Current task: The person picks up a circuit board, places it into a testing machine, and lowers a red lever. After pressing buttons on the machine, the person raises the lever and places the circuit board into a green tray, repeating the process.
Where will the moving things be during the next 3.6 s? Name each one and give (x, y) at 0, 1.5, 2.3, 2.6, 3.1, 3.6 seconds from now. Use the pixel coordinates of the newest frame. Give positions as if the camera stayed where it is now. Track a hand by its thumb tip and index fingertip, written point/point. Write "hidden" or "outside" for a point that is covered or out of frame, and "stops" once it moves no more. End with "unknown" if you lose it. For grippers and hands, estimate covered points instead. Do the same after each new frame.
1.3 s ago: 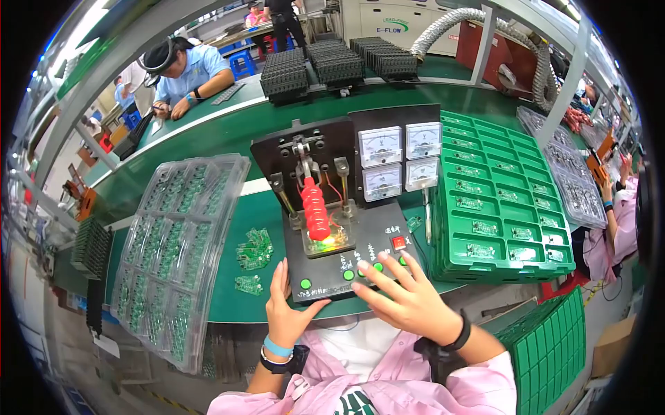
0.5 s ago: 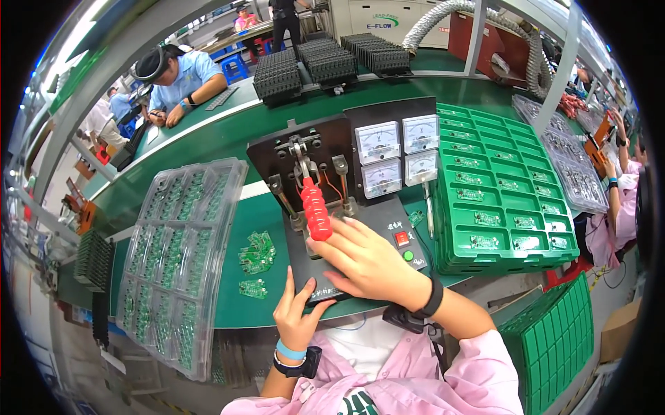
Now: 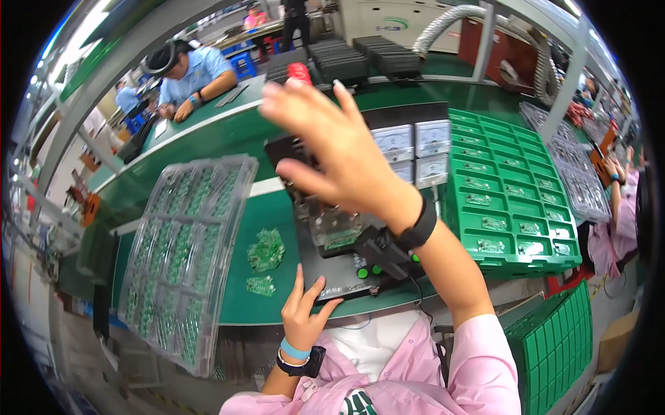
red-handled clamp lever: (299, 75) (307, 95) (320, 206) (337, 201) stops
small green circuit board: (341, 242) (501, 226) (516, 168) stops
left hand: (335, 298)/(320, 279) (363, 274)/(355, 233) (334, 221)/(320, 173) (320, 273)/(316, 234) (322, 280)/(314, 229) (324, 286)/(322, 227)
right hand: (298, 153)/(275, 112) (508, 236)/(511, 226) (466, 218)/(465, 194) (387, 286)/(379, 260) (382, 288)/(374, 271) (375, 282)/(373, 270)

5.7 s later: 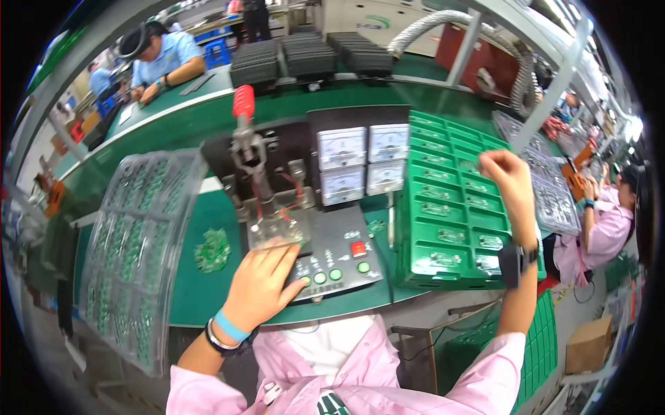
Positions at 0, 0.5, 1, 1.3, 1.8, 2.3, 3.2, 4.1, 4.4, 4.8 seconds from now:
red-handled clamp lever: (243, 103) (234, 106) (271, 222) (271, 222) (271, 222) (271, 222) (271, 222) (245, 95) (262, 212) (262, 212)
small green circuit board: (281, 254) (279, 255) (279, 255) (279, 255) (279, 255) (279, 255) (463, 196) (486, 220) stops
small green circuit board: hidden hidden hidden hidden hidden hidden (208, 266) (283, 247) stops
left hand: (306, 283)/(301, 248) (283, 211)/(235, 123) (266, 302)/(263, 270) (256, 291)/(252, 257) (266, 298)/(260, 247) (197, 274)/(195, 261) (204, 281)/(207, 271) (303, 302)/(301, 271) (281, 310)/(272, 291) (283, 306)/(276, 289)
right hand: (484, 161)/(482, 160) (475, 141)/(474, 135) (323, 312)/(309, 298) (324, 307)/(315, 293) (307, 298)/(302, 286) (355, 186)/(350, 159) (475, 201)/(475, 192) (233, 161)/(244, 95) (304, 293)/(295, 260) (324, 313)/(318, 288)

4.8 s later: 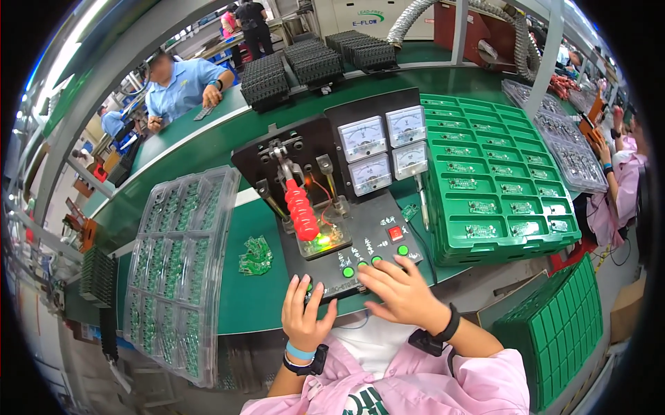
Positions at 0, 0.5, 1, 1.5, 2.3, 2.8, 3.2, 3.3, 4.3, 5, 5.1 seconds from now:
red-handled clamp lever: (300, 212) (300, 212) (295, 206) (263, 116) stops
small green circuit board: (325, 242) (325, 242) (325, 242) (325, 242) (376, 237) (486, 170) (479, 171) (479, 168) hidden hidden hidden
left hand: (330, 300)/(321, 285) (323, 302)/(316, 289) (324, 303)/(318, 290) (250, 288)/(250, 278) (321, 270)/(328, 250) (353, 273)/(336, 239) (357, 286)/(332, 241) (361, 285)/(334, 239) (307, 300)/(289, 276) (331, 306)/(295, 287) (329, 307)/(306, 287)
right hand: (369, 301)/(361, 277) (353, 293)/(341, 267) (288, 248)/(268, 235) (347, 230)/(344, 211) (382, 248)/(391, 237) (497, 117)/(499, 115) (483, 158)/(481, 145) (479, 171)/(477, 155) (472, 139)/(470, 122) (367, 302)/(358, 283) (362, 296)/(352, 276)

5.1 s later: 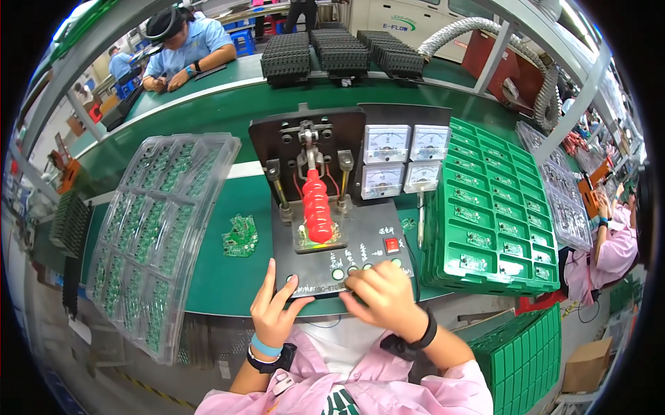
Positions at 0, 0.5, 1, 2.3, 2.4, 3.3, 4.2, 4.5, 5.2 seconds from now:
red-handled clamp lever: (317, 209) (318, 206) (308, 81) (308, 81) (308, 81) (308, 81) (308, 81) (319, 200) (308, 84)
small green circuit board: (319, 240) (319, 240) (319, 240) (496, 194) (511, 148) hidden hidden hidden hidden
left hand: (311, 300)/(293, 274) (309, 297)/(294, 276) (237, 269)/(233, 255) (339, 274)/(337, 236) (340, 277)/(338, 235) (318, 291)/(308, 251) (312, 295)/(296, 270) (315, 295)/(300, 271) (239, 270)/(239, 258)
right hand: (349, 296)/(344, 274) (315, 256)/(298, 240) (366, 216)/(366, 203) (509, 195)/(506, 185) (524, 150)/(519, 139) (442, 248)/(438, 221) (356, 286)/(340, 265) (321, 254)/(302, 234) (361, 228)/(358, 214)

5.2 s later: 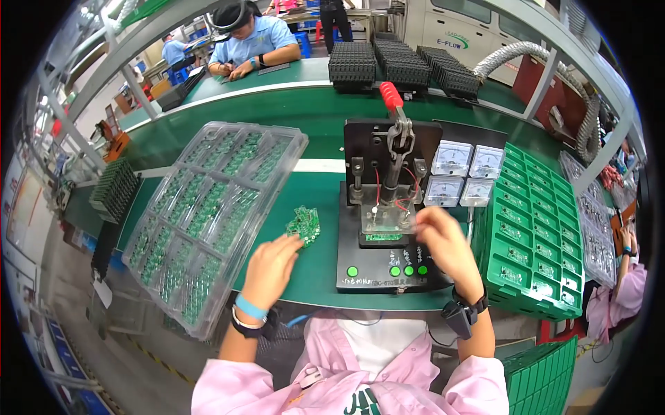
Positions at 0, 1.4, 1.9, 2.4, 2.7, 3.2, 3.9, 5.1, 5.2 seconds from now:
red-handled clamp lever: (391, 96) (391, 96) (391, 96) (391, 96) (391, 96) (391, 96) (385, 58) (377, 89) (377, 89)
small green circuit board: (383, 237) (572, 194) hidden hidden hidden hidden hidden hidden hidden
small green circuit board: hidden hidden (388, 230) (388, 230) (388, 230) (388, 230) (388, 230) (462, 243) (484, 250)
left hand: (298, 254)/(300, 243) (391, 252)/(398, 231) (413, 194)/(410, 136) (372, 280)/(364, 244) (365, 292)/(352, 245) (357, 291)/(347, 266) (358, 282)/(349, 259) (374, 246)/(385, 227) (380, 249)/(390, 227)
right hand: (417, 227)/(416, 215) (579, 194)/(582, 191) (568, 212)/(572, 202) (457, 284)/(459, 267) (425, 287)/(431, 271) (396, 280)/(395, 260) (382, 133)/(381, 93) (459, 252)/(466, 244) (484, 257)/(491, 250)

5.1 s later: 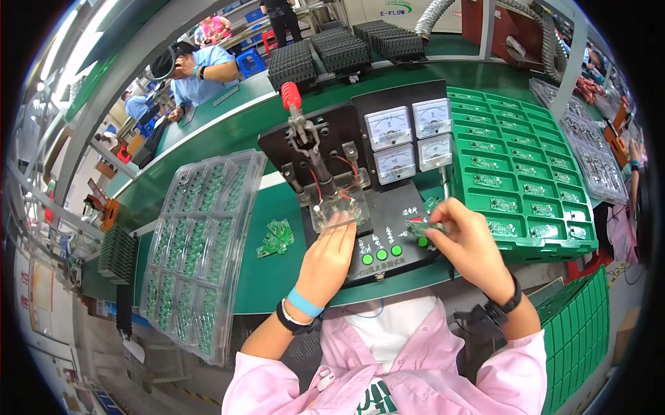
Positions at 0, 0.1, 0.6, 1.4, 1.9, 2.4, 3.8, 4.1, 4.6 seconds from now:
red-handled clamp lever: (291, 96) (291, 96) (291, 96) (291, 96) (291, 96) (343, 199) (301, 100) stops
small green circuit board: (424, 227) (452, 228) (554, 133) hidden hidden hidden hidden hidden hidden
small green circuit board: hidden hidden hidden (343, 233) (343, 233) hidden (361, 230) (416, 240) (516, 193)
small green circuit board: hidden hidden hidden hidden hidden hidden (318, 256) (352, 230) (350, 226)
left hand: (347, 248)/(351, 226) (354, 249)/(356, 225) (382, 268)/(363, 226) (345, 283)/(308, 241) (357, 287)/(313, 262) (355, 286)/(335, 267) (305, 265)/(307, 254) (348, 254)/(352, 231) (376, 268)/(357, 228)
right hand: (431, 233)/(437, 222) (461, 231)/(467, 222) (559, 128)/(559, 121) (426, 266)/(416, 246) (390, 287)/(381, 264) (352, 255)/(336, 233) (366, 228)/(371, 216) (424, 248)/(432, 238) (526, 191)/(526, 182)

